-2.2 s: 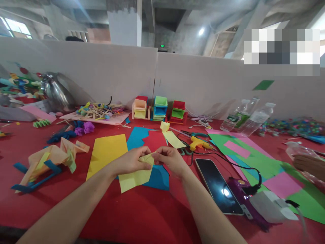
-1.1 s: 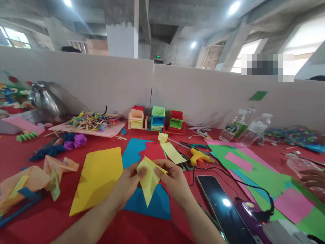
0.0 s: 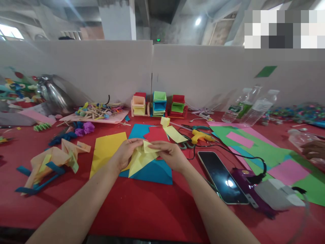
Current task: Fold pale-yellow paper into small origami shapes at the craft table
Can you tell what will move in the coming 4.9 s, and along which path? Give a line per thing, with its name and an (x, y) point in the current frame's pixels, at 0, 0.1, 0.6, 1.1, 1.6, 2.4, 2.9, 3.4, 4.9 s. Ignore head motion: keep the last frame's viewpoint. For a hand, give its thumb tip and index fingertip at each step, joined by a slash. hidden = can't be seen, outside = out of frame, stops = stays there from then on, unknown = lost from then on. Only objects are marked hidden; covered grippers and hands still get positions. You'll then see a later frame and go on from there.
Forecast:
pale-yellow folded origami paper: (142, 157) (142, 156) (144, 151) (155, 162) (155, 165) (158, 168) (156, 171) stops
left hand: (146, 142)/(146, 143) (145, 141)/(146, 141) (144, 139)/(144, 140) (154, 148)/(153, 150) (156, 152)/(155, 154) (155, 150)/(152, 158) (156, 150)/(153, 157) (154, 148)/(150, 158) (155, 150)/(149, 159)
right hand: (158, 153)/(147, 147) (157, 153)/(147, 148) (156, 149)/(152, 138) (156, 144)/(156, 143) (159, 142)/(154, 147) (159, 143)/(158, 148) (158, 144)/(158, 148) stops

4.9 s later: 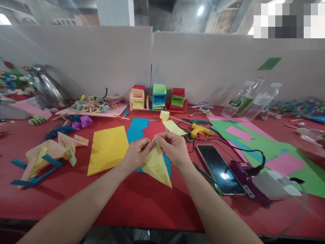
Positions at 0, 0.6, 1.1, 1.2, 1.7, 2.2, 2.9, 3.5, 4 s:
pale-yellow folded origami paper: (156, 163) (158, 165) (157, 167) (156, 167) (161, 164) (164, 160) (172, 156) (153, 137) (153, 138)
left hand: (155, 143)/(149, 151) (155, 142)/(151, 151) (157, 144)/(153, 151) (156, 143)/(154, 151) (158, 147)/(152, 153) (160, 151)/(156, 160) (157, 164)/(166, 157) (149, 133)/(154, 134) (153, 138)/(154, 136)
right hand: (156, 137)/(156, 140) (156, 137)/(155, 139) (155, 137)/(157, 140) (155, 137)/(156, 140) (158, 137)/(160, 140) (161, 133)/(161, 136) (168, 130)/(169, 134) (160, 138)/(162, 127) (159, 134)/(164, 123)

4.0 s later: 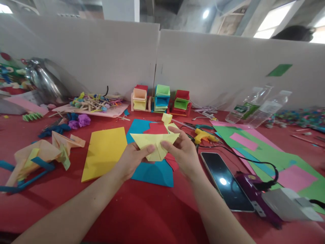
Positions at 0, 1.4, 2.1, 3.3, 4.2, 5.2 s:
pale-yellow folded origami paper: (155, 144) (154, 145) (150, 144) (148, 143) (147, 141) (145, 139)
left hand: (156, 144)/(157, 141) (156, 146)/(156, 142) (154, 144)/(153, 140) (151, 143)/(150, 138) (150, 141)/(149, 136) (148, 139)/(148, 138)
right hand: (162, 141)/(168, 128) (157, 144)/(157, 141) (169, 136)/(165, 147) (170, 135)/(165, 142) (158, 141)/(160, 145) (149, 149)/(155, 153)

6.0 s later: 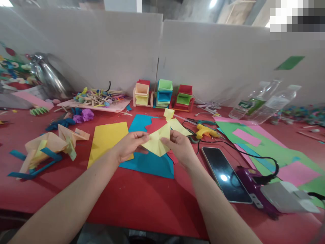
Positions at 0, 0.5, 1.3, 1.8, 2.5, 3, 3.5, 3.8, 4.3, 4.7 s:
pale-yellow folded origami paper: (158, 141) (155, 162) (156, 160) (156, 161) (156, 160) (157, 160) (160, 161) (161, 161) (163, 163) (161, 167)
left hand: (151, 138)/(151, 139) (148, 164)/(149, 151) (142, 163)/(137, 166) (150, 182)/(158, 171) (148, 193)/(156, 169) (151, 200)/(154, 167) (147, 215)/(157, 168) (148, 213)/(157, 167) (144, 209)/(159, 174) (149, 208)/(157, 179)
right hand: (160, 138)/(161, 134) (165, 176)/(160, 168) (156, 169)/(157, 176) (161, 174)/(158, 174) (158, 172)/(158, 176) (158, 168)/(158, 174) (168, 180)/(161, 172) (163, 183)/(156, 173) (180, 183)/(169, 169) (175, 177)/(162, 167)

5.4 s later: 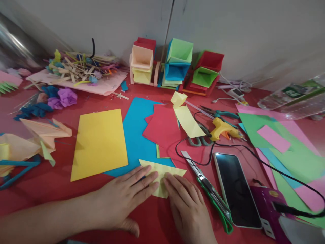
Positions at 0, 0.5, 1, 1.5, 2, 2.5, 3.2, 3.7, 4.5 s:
pale-yellow folded origami paper: (161, 177) (160, 177) (161, 176) (160, 174) (160, 173) (160, 173) (156, 175) stops
left hand: (140, 238)/(157, 186) (139, 239)/(154, 186) (136, 241)/(155, 185) outside/(158, 188) (134, 242)/(157, 189) outside/(155, 189) (134, 238)/(151, 183) (135, 233)/(150, 176) (134, 233)/(154, 184)
right hand: (173, 194)/(162, 180) (173, 193)/(163, 180) (172, 203)/(158, 186) (169, 199)/(156, 181) (170, 199)/(156, 181) (168, 198)/(155, 181) (160, 170)/(161, 175) stops

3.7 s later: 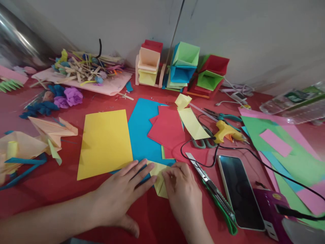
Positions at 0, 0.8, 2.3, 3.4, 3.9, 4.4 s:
pale-yellow folded origami paper: (161, 177) (161, 176) (168, 181) (165, 180) (166, 181) (167, 183)
left hand: (142, 234)/(156, 177) (141, 233)/(160, 185) outside/(166, 184) outside/(174, 200) outside/(174, 200) outside/(175, 202)
right hand: (167, 171)/(166, 175) (168, 171)/(167, 174) (177, 184)/(175, 177) (179, 178)/(176, 180) (176, 187)/(179, 172) (197, 181)/(195, 168)

